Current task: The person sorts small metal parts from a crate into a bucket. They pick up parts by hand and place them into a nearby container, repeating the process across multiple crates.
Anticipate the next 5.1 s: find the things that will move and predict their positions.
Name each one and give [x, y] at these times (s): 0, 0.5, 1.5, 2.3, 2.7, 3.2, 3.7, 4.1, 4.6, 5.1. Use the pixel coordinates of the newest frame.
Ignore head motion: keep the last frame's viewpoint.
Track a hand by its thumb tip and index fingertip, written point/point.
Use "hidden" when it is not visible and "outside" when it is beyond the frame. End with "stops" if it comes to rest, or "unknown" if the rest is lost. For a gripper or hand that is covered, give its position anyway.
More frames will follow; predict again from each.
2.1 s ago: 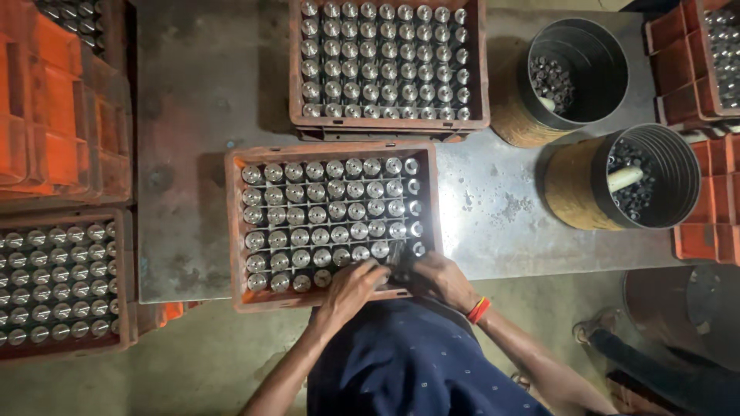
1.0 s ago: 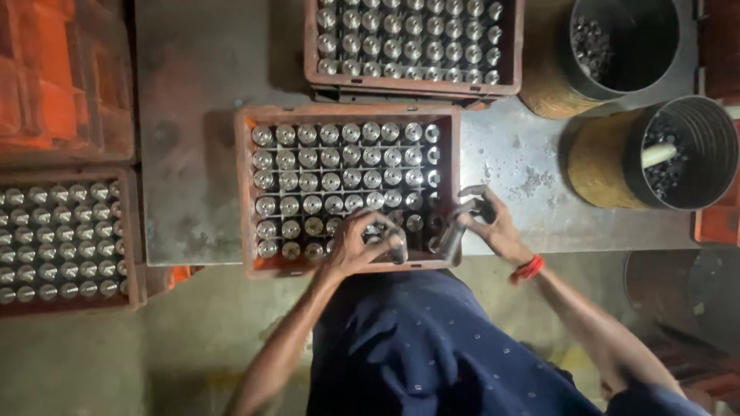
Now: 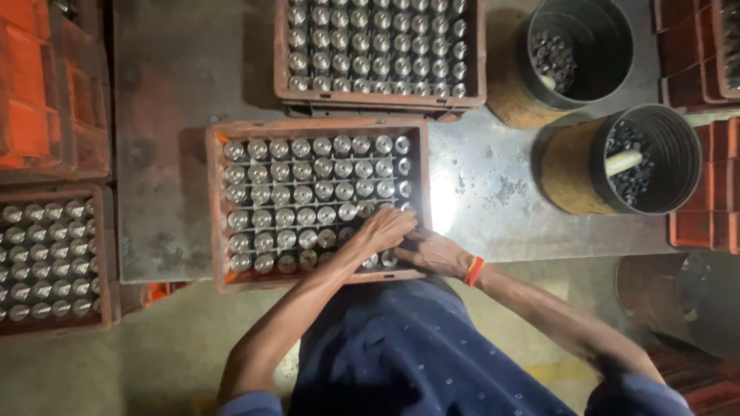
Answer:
black and yellow bucket: [563, 60] [563, 60] [563, 60] [563, 60] [563, 60] [563, 60] [563, 60] [557, 60] [539, 119] [539, 119]
shiny steel cylinders: [406, 213] [397, 224] [395, 179] [401, 142] [406, 136] [399, 151] hidden hidden hidden hidden
shiny steel cylinders: [405, 246] [419, 261] [436, 225] [422, 152] [428, 142] [404, 182] hidden hidden hidden hidden
left hand: [403, 233]/[409, 225] [405, 230]/[401, 216] [385, 151]/[394, 174] [411, 142]/[398, 128] [413, 132]/[400, 119] [391, 147]/[396, 135] [324, 203]/[324, 194] [286, 236]/[274, 232] [277, 243]/[270, 242] [277, 252]/[270, 248]
right hand: [412, 264]/[400, 250] [413, 275]/[420, 255] [419, 230]/[421, 214] [410, 167]/[412, 144] [408, 159]/[411, 143] [390, 196]/[406, 169] [394, 204]/[414, 169] [518, 95]/[530, 96] [490, 126]/[511, 100] [481, 121]/[485, 96]

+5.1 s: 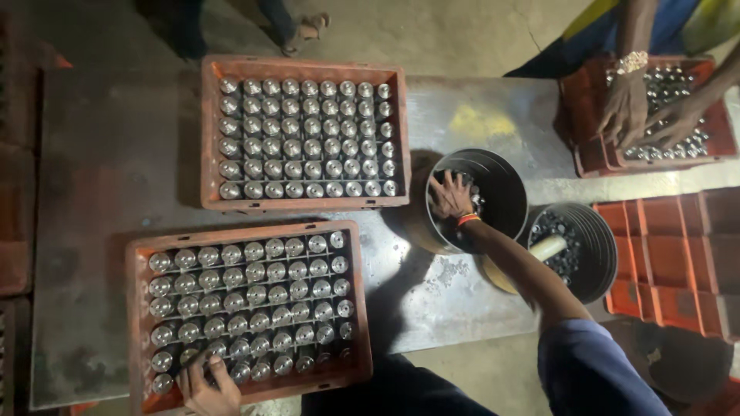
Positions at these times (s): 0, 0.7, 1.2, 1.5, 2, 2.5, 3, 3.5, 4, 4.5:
handful of small dark metal nuts: [453, 185] [457, 183] [451, 212] [259, 355] [211, 376] [167, 409] [200, 384] [188, 386] [195, 368] [191, 366]
left hand: [214, 355]/[209, 349] [222, 353]/[215, 354] [258, 347]/[245, 341] [249, 355]/[266, 341] [228, 336]/[232, 330] [142, 409]/[156, 396] [172, 373]/[198, 361] [167, 374]/[189, 360] [194, 356]/[198, 343] [177, 352]/[187, 345]
right hand: [427, 196]/[429, 172] [443, 173]/[449, 174] [462, 196]/[453, 201] [240, 341]/[244, 343] [164, 385]/[162, 376] [215, 377]/[208, 368] [194, 376]/[196, 355] [209, 361]/[195, 355] [210, 363]/[211, 353] [209, 319]/[205, 307]

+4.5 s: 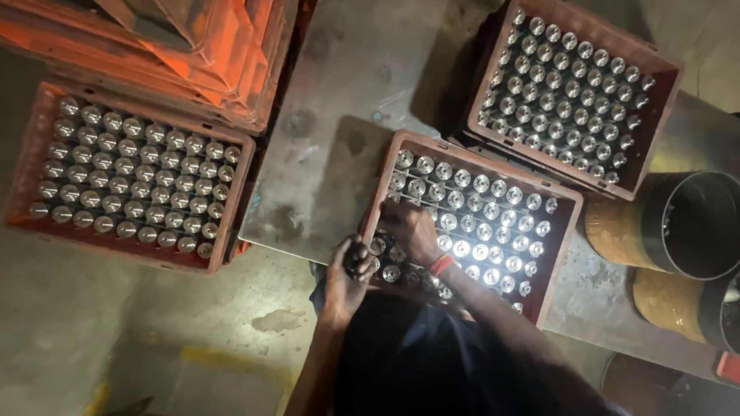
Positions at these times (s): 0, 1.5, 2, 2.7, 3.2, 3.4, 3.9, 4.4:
handful of small dark metal nuts: [356, 258] [375, 251] [366, 251] [370, 251] [383, 273] [366, 277] [373, 283] [374, 288]
left hand: [347, 240]/[358, 238] [371, 228]/[378, 217] [355, 231]/[366, 234] [362, 226]/[368, 233] [384, 251]/[385, 230] [358, 255]/[374, 253] [371, 268]/[381, 262] [372, 265]/[376, 269]
right hand: [383, 224]/[382, 212] [403, 200]/[406, 194] [405, 183]/[401, 173] [409, 169]/[410, 162] [389, 256]/[378, 246] [401, 264]/[399, 258] [391, 274]/[391, 261] [410, 287]/[403, 278]

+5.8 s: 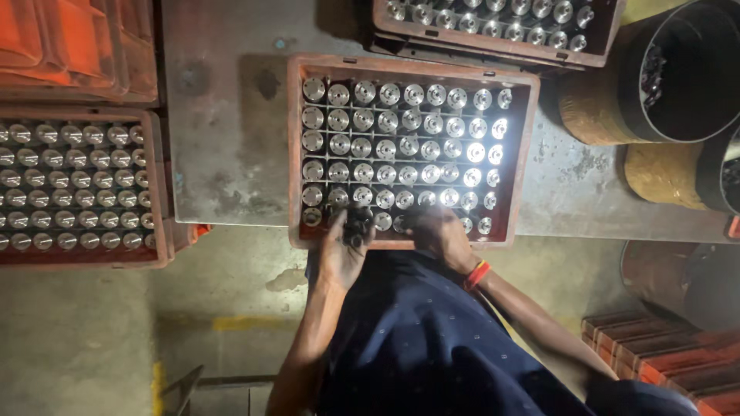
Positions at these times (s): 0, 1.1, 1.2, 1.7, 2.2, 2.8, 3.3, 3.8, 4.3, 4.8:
handful of small dark metal nuts: [357, 224] [400, 225] [409, 234] [389, 231] [415, 228] [436, 228] [411, 222] [413, 221] [406, 217] [346, 225]
left hand: [340, 221]/[354, 216] [405, 219]/[405, 198] [422, 226]/[424, 205] [386, 213]/[393, 212] [417, 207]/[427, 208] [450, 226]/[450, 203] [415, 206]/[421, 210] [426, 208]/[432, 196] [417, 206]/[420, 203] [345, 210]/[349, 205]
right hand: [411, 234]/[403, 222] [426, 218]/[422, 206] [430, 229]/[418, 217] [437, 230]/[435, 221] [461, 218]/[461, 204] [449, 227]/[444, 216] [482, 227]/[477, 216] [472, 236]/[475, 222] [488, 213]/[482, 197] [656, 78]/[651, 76]

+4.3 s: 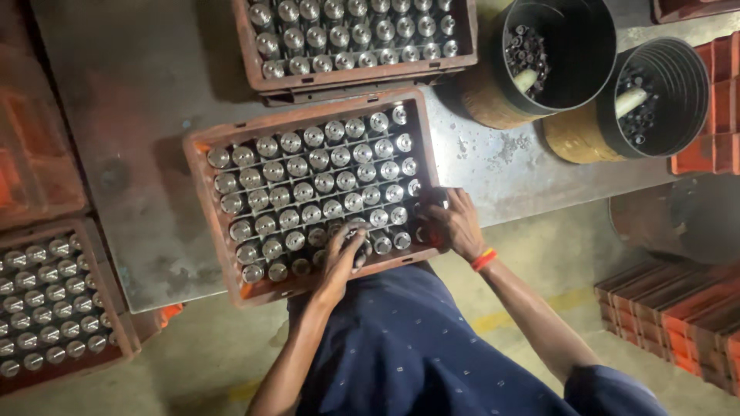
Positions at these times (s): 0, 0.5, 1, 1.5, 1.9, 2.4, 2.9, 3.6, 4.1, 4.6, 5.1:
handful of small dark metal nuts: [355, 245] [307, 268] [319, 313] [335, 302] [357, 281] hidden hidden hidden hidden hidden hidden
handful of small dark metal nuts: hidden hidden [483, 56] [504, 47] [503, 60] [331, 246] [288, 257] [270, 261] [267, 255] [272, 251] [276, 241]
left hand: [362, 233]/[366, 228] [301, 254]/[305, 248] [300, 294]/[302, 285] [320, 289]/[321, 279] [339, 267]/[344, 256] [315, 228]/[323, 214] [270, 238]/[282, 239] [249, 244]/[259, 246] [249, 239]/[257, 236] [258, 232]/[266, 229] [272, 225]/[263, 205]
right hand: [431, 219]/[421, 206] [537, 57]/[534, 55] [457, 73]/[459, 62] [500, 23]/[492, 40] [509, 46]/[502, 53] [315, 261]/[316, 251] [297, 219]/[293, 211] [304, 217]/[303, 204] [299, 218]/[289, 209] [307, 190]/[311, 178] [287, 220]/[284, 219]

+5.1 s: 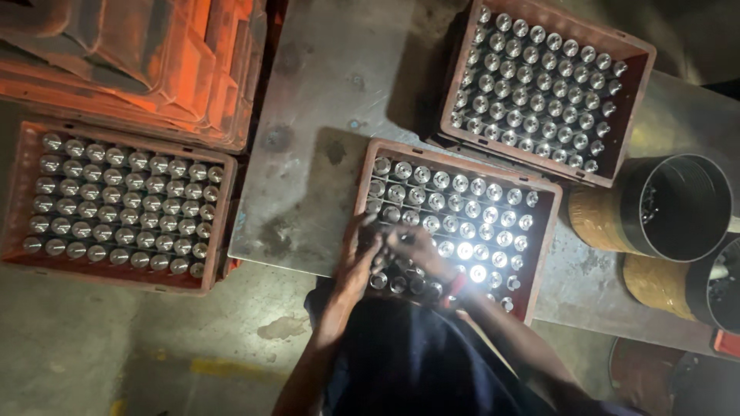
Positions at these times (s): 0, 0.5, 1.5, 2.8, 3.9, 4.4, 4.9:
handful of small dark metal nuts: [375, 254] [364, 251] [355, 261] [369, 285] [374, 269] [377, 268] [380, 263]
left hand: [380, 240]/[376, 218] [362, 227]/[368, 229] [345, 233]/[355, 241] [363, 262]/[366, 264] [377, 248]/[385, 252] [373, 243]/[377, 244] [381, 238]/[389, 236]
right hand: [385, 239]/[378, 236] [397, 189]/[402, 185] [476, 175]/[481, 166] [412, 267]/[413, 258] [406, 243]/[405, 233] [410, 223]/[414, 214] [407, 238]/[403, 230]

